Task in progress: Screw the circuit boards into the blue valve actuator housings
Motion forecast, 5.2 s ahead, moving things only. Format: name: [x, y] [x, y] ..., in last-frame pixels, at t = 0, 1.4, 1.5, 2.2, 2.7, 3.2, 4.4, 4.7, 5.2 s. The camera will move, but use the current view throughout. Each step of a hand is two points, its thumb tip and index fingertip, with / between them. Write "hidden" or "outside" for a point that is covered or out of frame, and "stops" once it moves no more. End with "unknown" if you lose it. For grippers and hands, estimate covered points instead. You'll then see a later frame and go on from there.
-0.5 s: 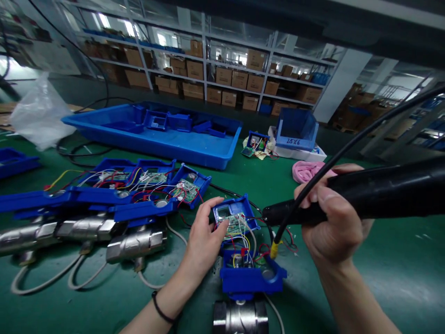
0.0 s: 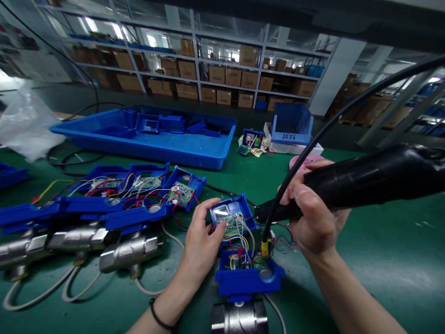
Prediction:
black electric screwdriver: [348, 186] [334, 171] [331, 172] outside [426, 201] [350, 188] [326, 198] stops
left hand: [224, 220]/[218, 201] [231, 219]/[220, 201] [231, 219]/[220, 200] [231, 216]/[218, 195] [232, 220]/[229, 215] [232, 221]/[235, 213] [232, 222]/[236, 222] [231, 222]/[236, 223] [231, 224]/[234, 219]
right hand: [296, 186]/[310, 167] [284, 181]/[294, 170] [284, 181]/[292, 167] [389, 194]/[408, 184] [375, 190]/[390, 182] [368, 171]/[386, 155] [343, 184]/[353, 162] [340, 184]/[349, 163] [338, 182]/[343, 162]

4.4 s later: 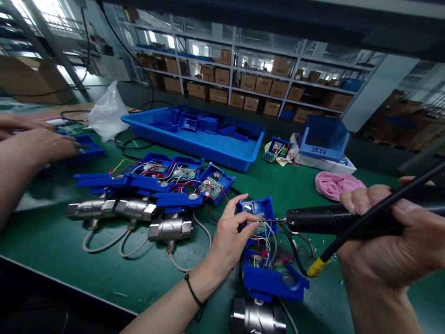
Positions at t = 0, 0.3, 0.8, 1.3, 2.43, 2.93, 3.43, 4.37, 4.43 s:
black electric screwdriver: [372, 215] [372, 216] [372, 215] [374, 230] hidden hidden [373, 229] [292, 181] [293, 181]
left hand: [257, 222]/[261, 223] [257, 222]/[261, 224] [256, 224]/[260, 220] [252, 237]/[258, 207] [253, 221]/[244, 196] [254, 215]/[246, 208] [251, 213]/[243, 207] [245, 209]/[243, 208] [246, 209]/[243, 208]
right hand: [396, 204]/[409, 185] [392, 204]/[404, 185] [390, 202]/[398, 184] [379, 219]/[399, 200] unknown

